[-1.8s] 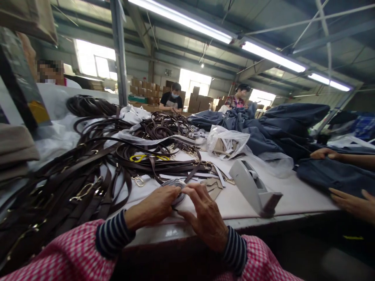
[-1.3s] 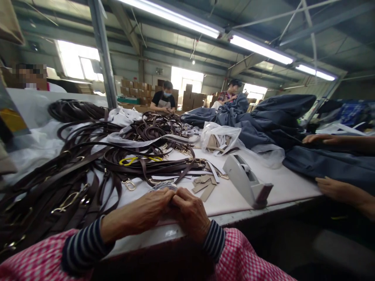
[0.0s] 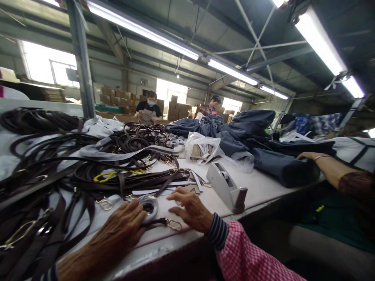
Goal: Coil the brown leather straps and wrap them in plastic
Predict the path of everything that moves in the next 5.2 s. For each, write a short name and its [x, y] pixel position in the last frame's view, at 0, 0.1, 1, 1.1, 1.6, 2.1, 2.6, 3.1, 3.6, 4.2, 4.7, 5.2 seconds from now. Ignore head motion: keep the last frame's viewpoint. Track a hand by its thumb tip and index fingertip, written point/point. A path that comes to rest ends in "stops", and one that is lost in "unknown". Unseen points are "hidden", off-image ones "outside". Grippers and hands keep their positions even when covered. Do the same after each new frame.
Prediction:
brown leather strap in plastic sleeve: [148, 208] [148, 207] [156, 187] [155, 188] [152, 189] [151, 189] [155, 191] [149, 194] [154, 209] [150, 216] [149, 211] [146, 213]
tan paper strip: hidden hidden hidden [192, 181] [194, 182] [171, 198] [173, 206] [162, 214] [155, 222] [153, 212] hidden hidden
left hand: [140, 224]/[145, 223] [141, 224]/[143, 225] [154, 185]/[158, 187] [153, 185]/[157, 186] [149, 186]/[155, 185] [150, 187]/[153, 187] [153, 189]/[155, 192] [151, 191]/[148, 203] [148, 226]/[154, 228] [151, 215]/[157, 205] [151, 215]/[148, 222] [149, 226]/[151, 220]
right hand: [170, 210]/[167, 203] [189, 192]/[187, 191] unknown

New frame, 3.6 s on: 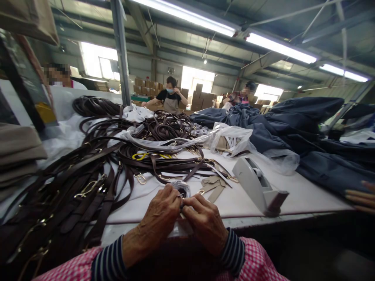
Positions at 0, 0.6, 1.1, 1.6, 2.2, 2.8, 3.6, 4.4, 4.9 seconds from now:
brown leather strap in plastic sleeve: [181, 193] [178, 198] [177, 194] [174, 194] [177, 189] [181, 190] [177, 186] [181, 181] [181, 182]
tan paper strip: [182, 205] [181, 196] hidden hidden hidden [183, 196] [179, 188] stops
left hand: [175, 206]/[179, 209] [179, 198]/[185, 190] [178, 197]/[176, 203] [177, 207]/[179, 202] [179, 207]/[184, 202] [184, 200]/[180, 202] [181, 187]/[178, 190] [184, 189]/[181, 186] [184, 189]/[178, 185]
right hand: [183, 211]/[181, 216] [178, 203]/[181, 198] [176, 202]/[178, 205] [179, 202]/[178, 204] [180, 201]/[177, 202] [189, 202]/[187, 201] [184, 189]/[181, 182] [283, 180]/[283, 186] [287, 187]/[288, 191]

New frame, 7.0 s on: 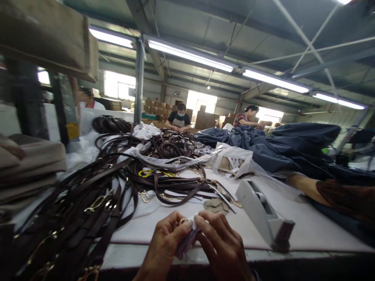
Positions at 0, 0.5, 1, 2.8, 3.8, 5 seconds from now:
brown leather strap in plastic sleeve: [187, 236] [165, 231] hidden hidden hidden hidden
brown leather strap in plastic sleeve: [171, 165] [171, 165] [170, 162] [337, 187] [243, 262] [244, 264]
left hand: [195, 217]/[187, 230] [155, 212]/[161, 219] [162, 193]/[158, 199] unknown
right hand: [205, 231]/[196, 219] [165, 226]/[162, 216] [135, 166]/[134, 163] [336, 172]/[302, 179] [264, 262]/[266, 274] [287, 252]/[272, 237]

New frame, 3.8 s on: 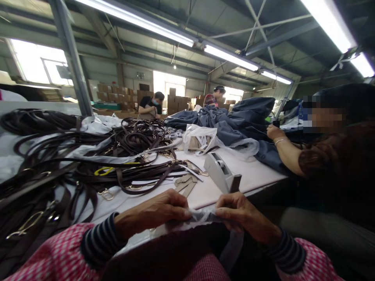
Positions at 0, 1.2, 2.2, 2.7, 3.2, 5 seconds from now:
brown leather strap in plastic sleeve: [203, 216] [206, 217] [201, 203] [207, 195] [188, 210] [186, 201]
left hand: [195, 216]/[185, 224] [183, 236]/[185, 256] [170, 218]/[170, 236] unknown
right hand: [213, 211]/[217, 218] [232, 198]/[222, 191] [223, 189]/[215, 187] [214, 177]/[210, 179] [190, 238]/[187, 255] [186, 253]/[183, 258]

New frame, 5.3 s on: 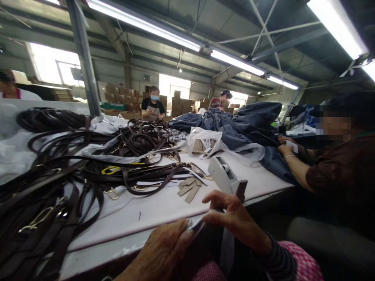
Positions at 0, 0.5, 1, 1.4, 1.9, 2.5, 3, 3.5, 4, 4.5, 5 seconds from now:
brown leather strap in plastic sleeve: [195, 226] [175, 189] [191, 230] [168, 204] [172, 198] [171, 224] [146, 221] [134, 209] [141, 209] [136, 221] [142, 213]
left hand: [195, 232]/[191, 251] [176, 180]/[183, 179] [182, 256]/[179, 258] [161, 176]/[174, 189] [176, 208]/[178, 210] [164, 233]/[158, 244] [136, 212]/[146, 227] [120, 192]/[120, 214] [131, 197]/[139, 201] [104, 239]/[131, 232] [133, 228]/[143, 218]
right hand: [200, 218]/[202, 206] [176, 240]/[166, 257] [191, 189]/[193, 188] [179, 212]/[171, 206] [180, 220]/[177, 234] [192, 212]/[191, 214] [164, 221]/[171, 226] [151, 208]/[146, 206] [155, 217]/[147, 206] [155, 222]/[150, 219] [145, 238]/[140, 211]

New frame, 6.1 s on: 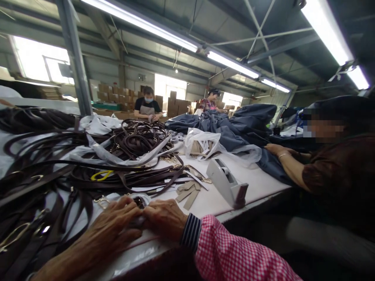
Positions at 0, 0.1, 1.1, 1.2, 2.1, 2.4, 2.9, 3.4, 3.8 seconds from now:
brown leather strap in plastic sleeve: [139, 205] [140, 205] [150, 188] [151, 188] [146, 188] [146, 186] [150, 188] [150, 199] [149, 220]
tan paper strip: hidden hidden [193, 176] [193, 175] [161, 198] [159, 194] [166, 205] [162, 222] [153, 226]
right hand: [143, 221]/[147, 219] [142, 223]/[146, 218] [197, 178]/[196, 181] [197, 179]/[196, 182] [166, 202]/[168, 211] [160, 195]/[164, 203] [155, 188]/[158, 197] [167, 219]/[154, 222] [159, 229]/[156, 235]

